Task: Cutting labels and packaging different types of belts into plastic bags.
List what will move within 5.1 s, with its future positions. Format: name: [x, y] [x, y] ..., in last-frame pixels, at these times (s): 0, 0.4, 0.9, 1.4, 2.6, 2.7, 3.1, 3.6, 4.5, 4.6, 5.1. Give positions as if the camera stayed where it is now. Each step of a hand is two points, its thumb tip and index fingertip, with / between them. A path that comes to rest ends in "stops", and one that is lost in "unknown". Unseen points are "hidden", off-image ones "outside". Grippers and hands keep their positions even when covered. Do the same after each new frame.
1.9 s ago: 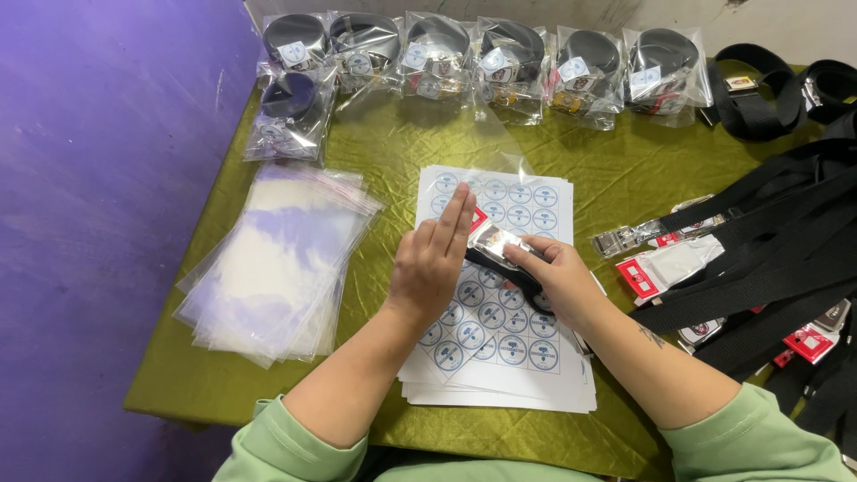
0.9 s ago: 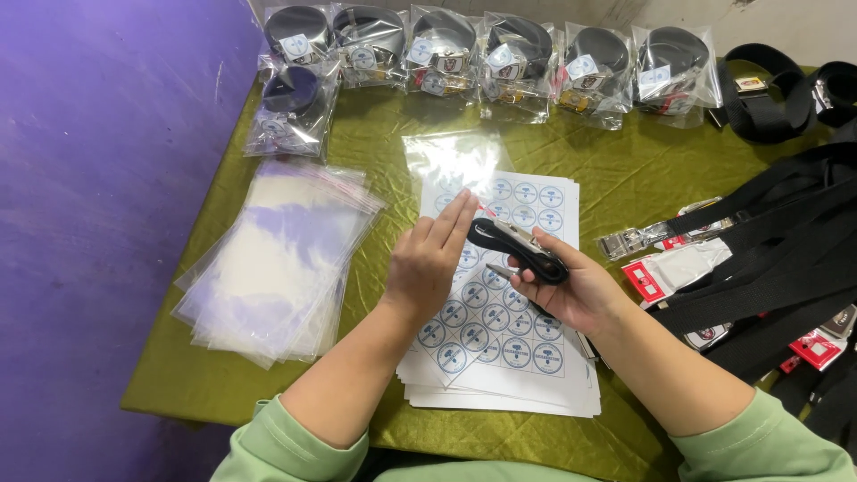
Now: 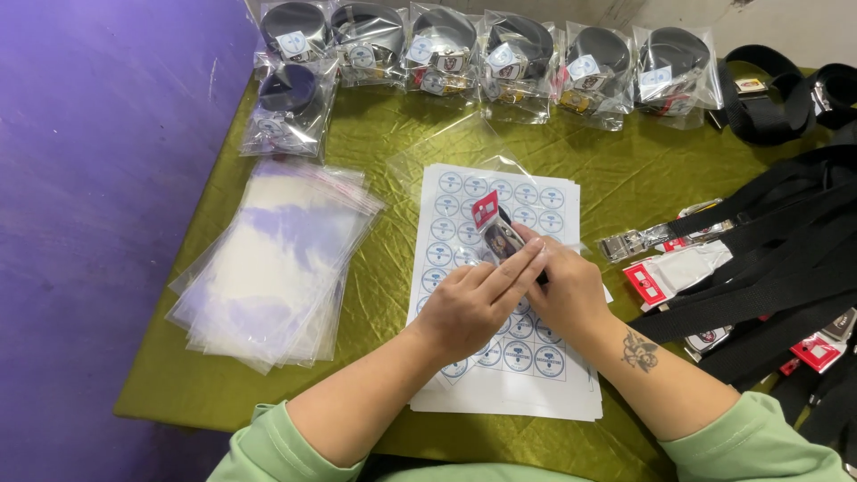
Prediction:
coiled black belt with silver buckle and red tag: [506, 236] [528, 235] [504, 245] [471, 238] [481, 221] [483, 220] [481, 220] [476, 221] [483, 230] stops
clear plastic bag: [475, 201] [482, 191] [475, 214] [465, 228] [465, 222] [467, 221] [470, 224] [468, 221] [486, 234] [486, 235] [495, 239]
left hand: [501, 279]/[541, 257] [511, 333]/[494, 317] [485, 250]/[475, 207] [463, 231]/[463, 223] [493, 265]/[481, 228] [491, 261]/[480, 230] [487, 256]/[480, 228] [460, 226]/[480, 223] [495, 250]/[500, 240] [510, 260]/[503, 248] [468, 241]/[464, 207]
right hand: [509, 263]/[521, 242] [517, 261]/[532, 222] [507, 273]/[527, 225] [501, 275]/[518, 239] [524, 266]/[519, 240] [538, 262]/[533, 235] [541, 254]/[524, 240] [526, 273]/[511, 247] [498, 284]/[495, 248] [498, 286]/[498, 249] [502, 280]/[501, 249]

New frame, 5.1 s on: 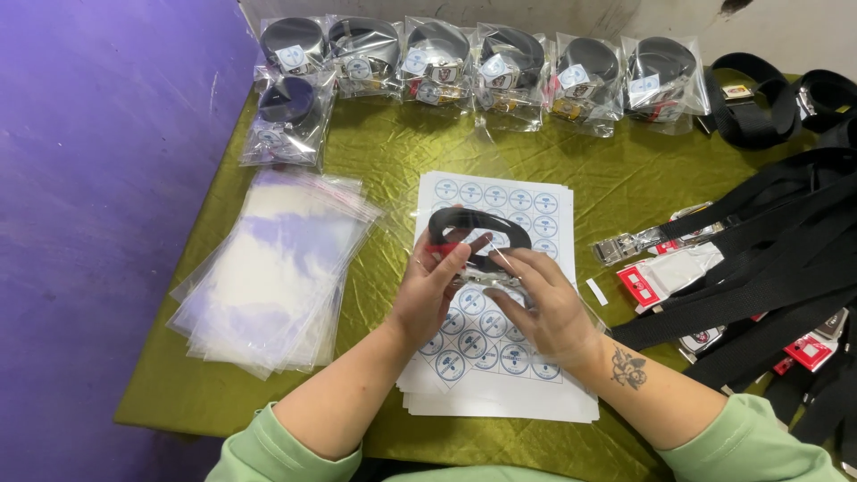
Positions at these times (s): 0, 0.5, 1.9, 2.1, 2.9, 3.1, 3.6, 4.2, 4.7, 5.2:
coiled black belt with silver buckle and red tag: [478, 240] [487, 240] [486, 244] [488, 238] [490, 239] [487, 238] [497, 245] [477, 229] [485, 239] [487, 238]
clear plastic bag: [489, 242] [503, 248] [506, 256] [506, 251] [509, 254] [507, 251] [512, 255] [493, 245] [499, 250] [503, 252]
left hand: [462, 245]/[458, 212] [490, 263]/[483, 236] [451, 236]/[481, 231] [447, 234]/[476, 222] [488, 258]/[496, 245] [481, 256]/[488, 244] [502, 275]/[494, 236] [458, 241]/[463, 224] [463, 246]/[470, 227] [478, 259]/[480, 232]
right hand: [496, 283]/[495, 252] [499, 281]/[500, 249] [496, 290]/[501, 256] [500, 283]/[493, 257] [495, 285]/[497, 260] [490, 289]/[498, 252] [505, 273]/[517, 235] [499, 281]/[487, 253] [494, 285]/[490, 269] [489, 290]/[480, 264]

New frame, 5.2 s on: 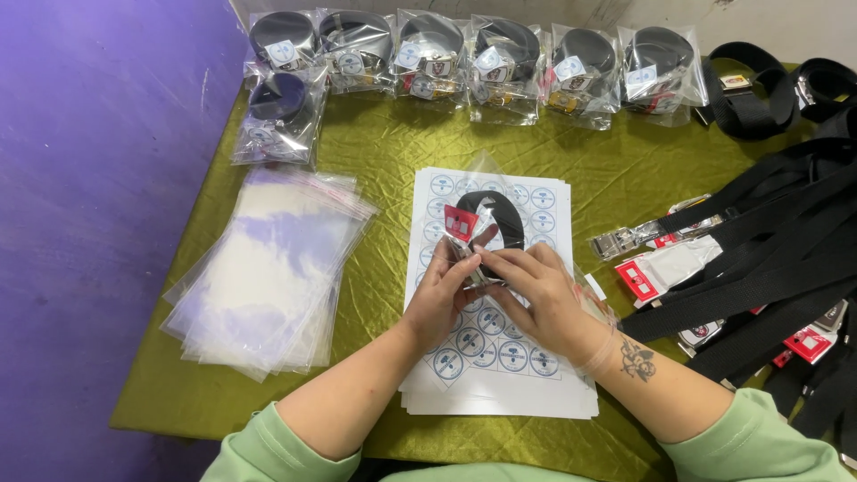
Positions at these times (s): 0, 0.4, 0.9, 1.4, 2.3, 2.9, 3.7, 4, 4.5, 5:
left hand: [476, 255]/[478, 227] [474, 256]/[474, 224] [475, 253]/[473, 218] [472, 251]/[472, 219] [473, 249]/[469, 214] [476, 257]/[478, 229] [474, 256]/[477, 217] [472, 252]/[472, 212] [475, 255]/[471, 223] [415, 213]/[398, 186]
right hand: [488, 286]/[478, 260] [497, 276]/[485, 264] [493, 277]/[485, 267] [492, 279]/[486, 255] [499, 275]/[513, 218] [493, 283]/[490, 251] [503, 278]/[494, 253] [499, 275]/[496, 255] [497, 281]/[490, 257] [495, 276]/[494, 244]

